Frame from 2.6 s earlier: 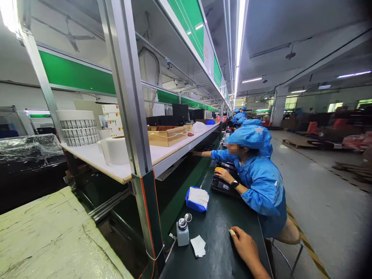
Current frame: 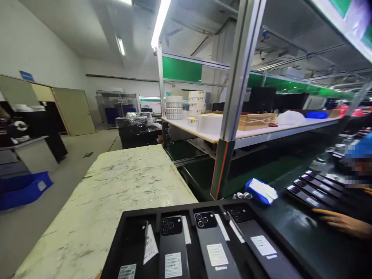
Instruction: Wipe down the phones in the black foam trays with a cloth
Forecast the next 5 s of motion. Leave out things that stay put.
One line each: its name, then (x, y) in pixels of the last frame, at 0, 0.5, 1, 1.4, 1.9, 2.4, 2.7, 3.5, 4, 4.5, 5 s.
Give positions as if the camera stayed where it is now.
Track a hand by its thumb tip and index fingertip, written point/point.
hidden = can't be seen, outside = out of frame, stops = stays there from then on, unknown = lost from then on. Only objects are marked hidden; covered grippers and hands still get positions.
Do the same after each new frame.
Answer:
black foam tray: hidden (134, 258) (139, 229) (142, 225) (148, 230) stops
dark smartphone with label: hidden (152, 237) (152, 215) (154, 215) (158, 221) (158, 216) (156, 213) (156, 209) (158, 209) (158, 213) (157, 213)
dark smartphone with label: hidden (176, 215) (174, 202) (177, 202) (183, 208) (182, 205) (177, 205) (167, 203) (161, 206) (161, 212) (160, 211)

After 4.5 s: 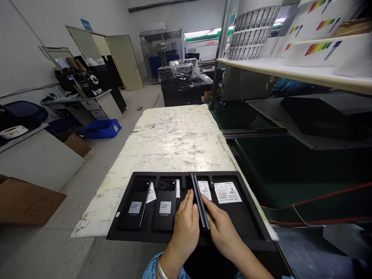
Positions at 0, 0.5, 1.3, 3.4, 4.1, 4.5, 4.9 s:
white wiping cloth: hidden hidden hidden (285, 238) (196, 178) (195, 186) (188, 219)
left hand: (195, 204)/(193, 190) (194, 205)/(195, 189) (197, 204)/(195, 190) (195, 218)/(195, 200) stops
right hand: (208, 214)/(200, 193) (208, 215)/(200, 194) (205, 211)/(199, 191) (286, 237)/(293, 218) (204, 177)/(200, 168) (203, 188)/(198, 180) (202, 227)/(191, 217)

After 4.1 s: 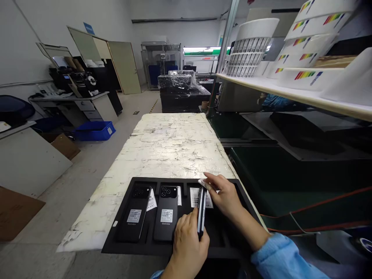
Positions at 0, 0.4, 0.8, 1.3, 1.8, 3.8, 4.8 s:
dark smartphone with label: (200, 210) (200, 207) (203, 203) (202, 203) (200, 205) (209, 199) (206, 208)
dark smartphone with label: (203, 211) (204, 208) (207, 204) (205, 204) (204, 206) (214, 200) (210, 208)
white wiping cloth: (203, 184) (203, 192) (200, 226) (201, 232) (234, 189) hidden hidden
left hand: (199, 229)/(197, 208) (199, 227)/(199, 209) (199, 229)/(198, 209) (198, 227)/(197, 209) (198, 224)/(197, 208) (214, 220)/(204, 185) (207, 235)/(205, 202)
right hand: (209, 183)/(204, 174) (208, 194)/(203, 186) (210, 235)/(199, 224) (209, 242)/(198, 233) (233, 185)/(228, 180) (213, 209)/(214, 186) (219, 239)/(213, 209)

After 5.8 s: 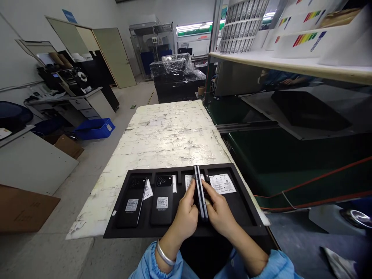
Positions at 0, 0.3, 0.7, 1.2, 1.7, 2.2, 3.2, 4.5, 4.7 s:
dark smartphone with label: (199, 193) (200, 193) (201, 193) (200, 190) (199, 189) (198, 180) stops
dark smartphone with label: (203, 193) (204, 192) (205, 193) (204, 190) (203, 189) (203, 181) (201, 181) stops
white wiping cloth: (339, 263) (339, 263) (339, 263) (339, 263) (339, 263) (339, 263) (339, 263) (349, 270) (351, 269)
left hand: (199, 206)/(196, 180) (198, 206)/(196, 179) (197, 206)/(196, 179) (198, 205)/(196, 177) (203, 222)/(199, 187) (204, 203)/(196, 181) (200, 205)/(204, 185) (197, 202)/(202, 183) (198, 202)/(201, 183)
right hand: (207, 202)/(200, 179) (207, 199)/(203, 178) (207, 199)/(203, 177) (205, 197)/(200, 176) (206, 197)/(199, 181) (205, 190)/(196, 179) (205, 194)/(197, 184) (363, 278)/(366, 271) (344, 268)/(345, 261)

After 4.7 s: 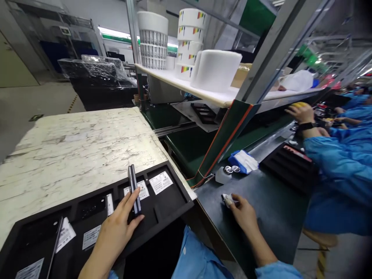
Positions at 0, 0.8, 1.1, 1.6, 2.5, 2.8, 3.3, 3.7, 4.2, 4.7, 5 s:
white wiping cloth: (228, 200) (230, 169) (229, 171) (160, 204) (107, 232) (103, 234) (107, 224) (106, 232) (101, 224) (95, 224) (96, 209)
left hand: (137, 211)/(138, 190) (135, 210)/(137, 190) (136, 211)/(138, 189) (136, 221)/(138, 189) (129, 220)/(134, 189) (128, 221)/(134, 189) (130, 221)/(134, 189) (126, 222)/(133, 189) (130, 220)/(133, 189) (135, 218)/(126, 187) (136, 213)/(128, 198)
right hand: (228, 201)/(229, 197) (231, 167)/(230, 161) (232, 168)/(230, 162) (174, 198)/(171, 188) (141, 225)/(124, 226) (142, 221)/(124, 225) (145, 214)/(128, 217) (141, 225)/(123, 229) (140, 216)/(123, 220) (138, 215)/(119, 221) (132, 201)/(116, 205)

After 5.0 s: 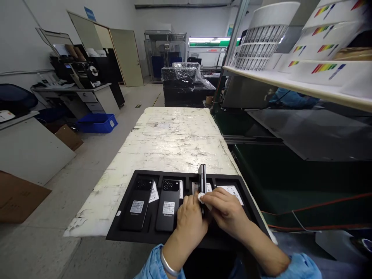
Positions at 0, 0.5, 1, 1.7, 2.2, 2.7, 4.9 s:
dark smartphone with label: (202, 184) (203, 189) (203, 191) (202, 193) (203, 192) (203, 192) (198, 195)
dark smartphone with label: (205, 184) (206, 189) (206, 192) (205, 193) (206, 192) (206, 192) (203, 194)
white wiping cloth: (201, 197) (203, 213) (205, 162) (204, 161) (201, 162) (205, 160) hidden
left hand: (203, 212)/(198, 193) (200, 212)/(197, 194) (204, 209)/(197, 195) (203, 210)/(197, 194) (203, 210)/(198, 195) (203, 210)/(198, 195) (201, 198)/(197, 199)
right hand: (211, 201)/(199, 197) (213, 216)/(202, 210) (204, 163)/(201, 159) (205, 161)/(203, 158) (202, 161)/(201, 158) (205, 161)/(204, 159) (309, 270)/(298, 250)

